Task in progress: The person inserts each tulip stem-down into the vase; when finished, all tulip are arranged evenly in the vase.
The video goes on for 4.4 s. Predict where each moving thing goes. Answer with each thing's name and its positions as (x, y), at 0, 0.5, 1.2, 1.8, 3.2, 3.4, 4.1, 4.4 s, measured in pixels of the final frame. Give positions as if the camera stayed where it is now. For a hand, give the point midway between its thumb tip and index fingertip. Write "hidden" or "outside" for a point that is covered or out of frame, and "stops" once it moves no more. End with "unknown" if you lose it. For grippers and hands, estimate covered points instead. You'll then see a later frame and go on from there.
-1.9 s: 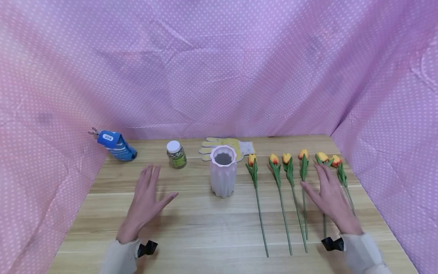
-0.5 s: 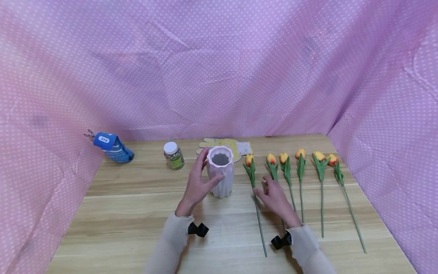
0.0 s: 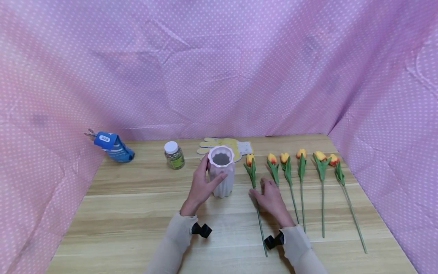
yellow-orange artificial tulip: (255, 188) (255, 188) (254, 188) (257, 183) (278, 167) (282, 166) (298, 164) (302, 163)
right hand: (256, 186) (254, 194) (253, 194) (256, 188) (273, 172) (276, 171) (289, 167) (295, 164)

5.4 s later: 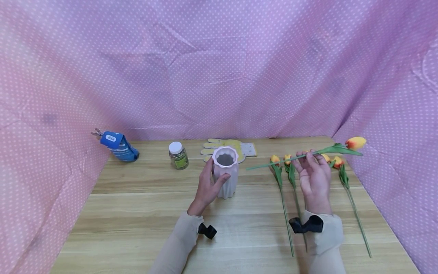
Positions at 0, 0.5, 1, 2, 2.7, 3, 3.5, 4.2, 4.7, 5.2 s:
yellow-orange artificial tulip: (317, 152) (314, 142) (306, 136) (292, 128) (275, 123) (266, 122) (255, 119) (232, 122) (219, 132) (215, 144)
right hand: (310, 153) (306, 143) (296, 136) (277, 131) (260, 129) (254, 129) (244, 128) (225, 133) (217, 143) (213, 149)

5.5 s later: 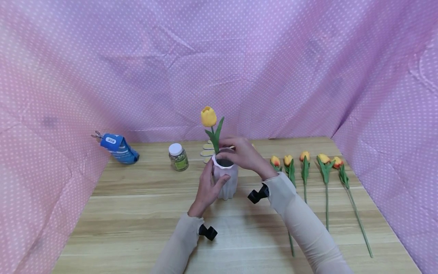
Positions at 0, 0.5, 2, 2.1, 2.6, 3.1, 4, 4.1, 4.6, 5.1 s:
yellow-orange artificial tulip: (278, 170) (278, 170) (278, 170) (278, 170) (278, 170) (278, 170) (278, 170) (278, 170) (280, 188) (281, 187)
right hand: (212, 152) (221, 147) (281, 158) (282, 161) (282, 175) (281, 182) (280, 194) stops

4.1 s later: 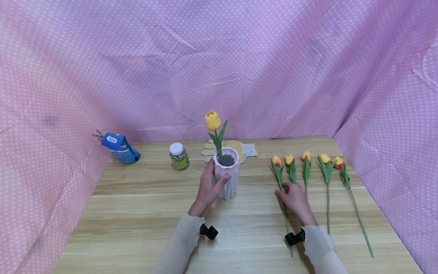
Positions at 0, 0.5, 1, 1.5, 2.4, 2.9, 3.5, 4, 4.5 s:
yellow-orange artificial tulip: (281, 188) (281, 188) (282, 187) (281, 184) (289, 176) (293, 176) (299, 175) (304, 171) (310, 163)
right hand: (280, 193) (281, 192) (281, 192) (280, 189) (287, 182) (289, 180) (293, 178) (300, 172) (308, 163)

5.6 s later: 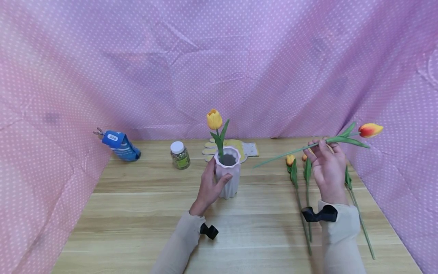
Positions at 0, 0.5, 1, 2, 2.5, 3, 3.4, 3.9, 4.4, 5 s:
yellow-orange artificial tulip: (327, 141) (326, 132) (317, 128) (301, 124) (293, 124) (278, 123) (269, 122) (257, 122) (246, 124) (234, 133)
right hand: (324, 141) (322, 132) (313, 127) (297, 122) (288, 122) (273, 122) (263, 122) (250, 124) (239, 130) (228, 139)

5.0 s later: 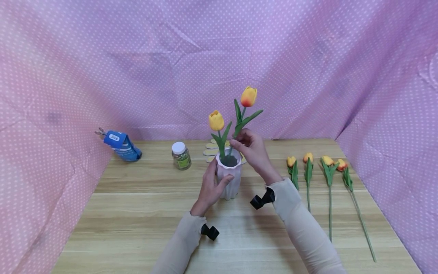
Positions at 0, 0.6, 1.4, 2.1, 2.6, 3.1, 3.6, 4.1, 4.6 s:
yellow-orange artificial tulip: (236, 133) (232, 147) (231, 152) stops
right hand: (230, 140) (227, 147) (252, 142) (296, 142) (303, 156) (301, 171) (299, 182) (299, 187) (297, 197)

